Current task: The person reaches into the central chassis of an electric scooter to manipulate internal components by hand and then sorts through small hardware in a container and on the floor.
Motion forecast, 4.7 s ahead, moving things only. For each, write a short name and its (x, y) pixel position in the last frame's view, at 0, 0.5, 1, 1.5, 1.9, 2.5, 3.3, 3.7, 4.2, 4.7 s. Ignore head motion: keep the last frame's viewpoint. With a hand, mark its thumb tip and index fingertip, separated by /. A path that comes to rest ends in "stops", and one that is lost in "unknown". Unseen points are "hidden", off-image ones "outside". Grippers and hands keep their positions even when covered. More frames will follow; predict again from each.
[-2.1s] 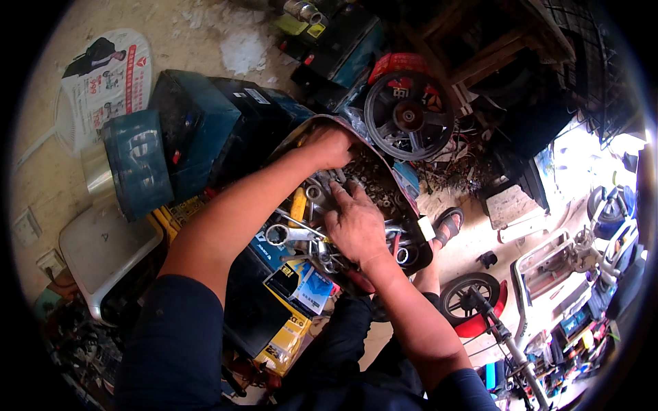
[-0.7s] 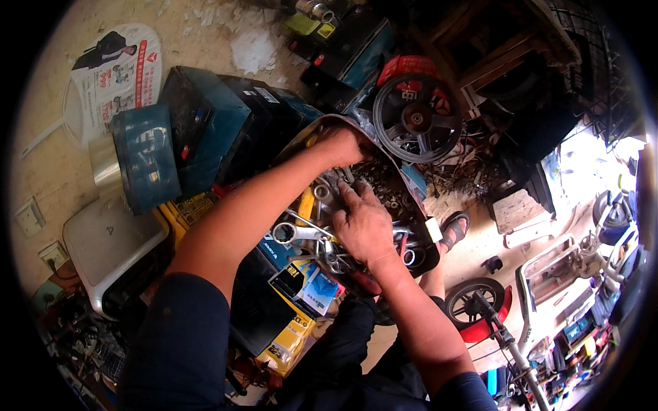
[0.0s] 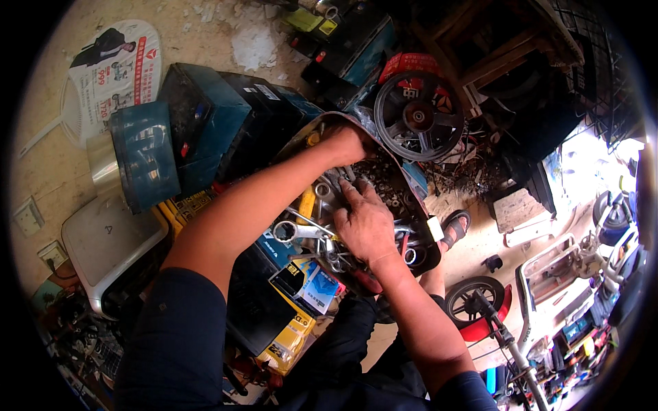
left hand: (374, 156)/(368, 140) (362, 147)/(353, 143) (341, 133)/(345, 138) (332, 143)/(346, 139) (355, 146)/(349, 145) (351, 142)/(348, 139) (347, 143)/(343, 141) (359, 149)/(359, 146) (342, 141)/(344, 139) (343, 146)/(358, 142)

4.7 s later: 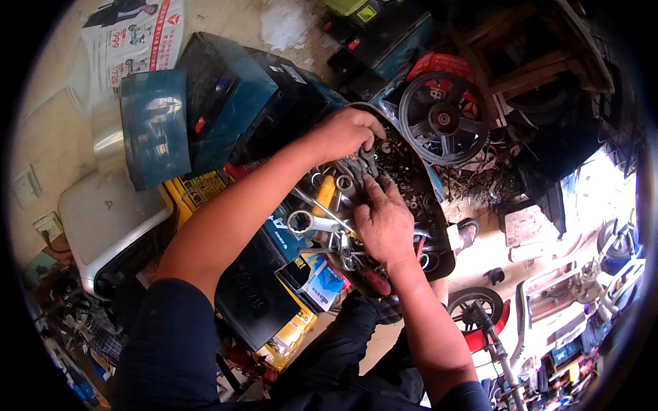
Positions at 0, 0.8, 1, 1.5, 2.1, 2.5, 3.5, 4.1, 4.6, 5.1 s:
left hand: (367, 140)/(382, 137) (379, 137)/(382, 135) (378, 137)/(383, 134) (379, 140)/(385, 138) (390, 153)/(394, 157) (396, 166)/(406, 164) (378, 148)/(381, 143) (383, 153)/(388, 148) (393, 150)/(393, 142) (384, 150)/(383, 146)

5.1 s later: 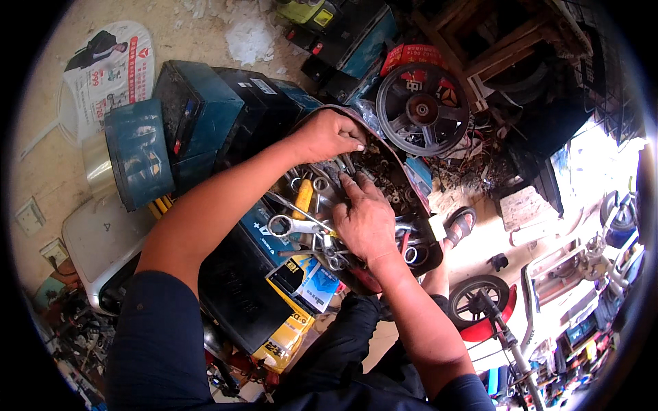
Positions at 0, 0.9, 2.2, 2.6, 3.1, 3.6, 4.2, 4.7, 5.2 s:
left hand: (360, 149)/(359, 145) (374, 149)/(365, 147) (354, 140)/(349, 138) (358, 152)/(363, 145) (349, 142)/(356, 136) (358, 150)/(365, 144) (364, 163)/(376, 152) (357, 145)/(357, 139) (350, 140)/(350, 139)

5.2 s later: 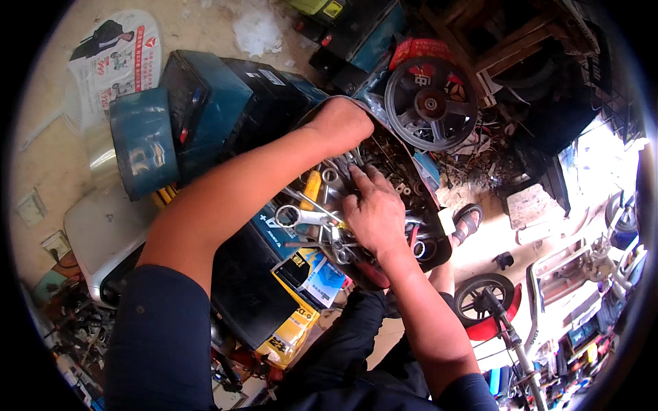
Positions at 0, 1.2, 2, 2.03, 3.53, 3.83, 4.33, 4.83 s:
left hand: (358, 134)/(358, 132) (369, 150)/(372, 146) (369, 146)/(369, 141) (369, 147)/(370, 142) (366, 145)/(368, 142) (367, 150)/(371, 147) (374, 142)/(382, 141) (368, 148)/(375, 151)

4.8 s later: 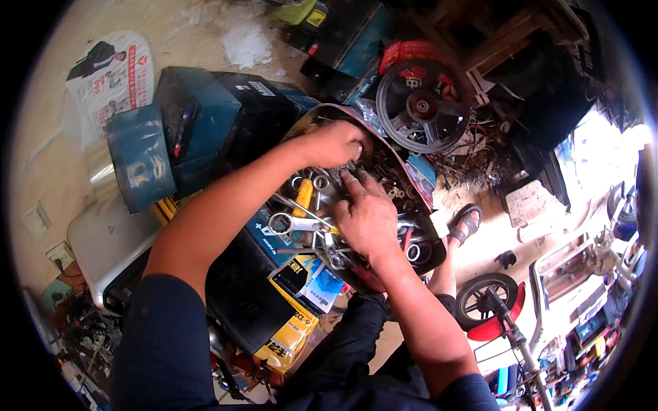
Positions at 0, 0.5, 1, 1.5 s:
left hand: (360, 153)/(367, 156) (352, 153)/(354, 152) (368, 162)/(381, 151) (368, 170)/(385, 172)

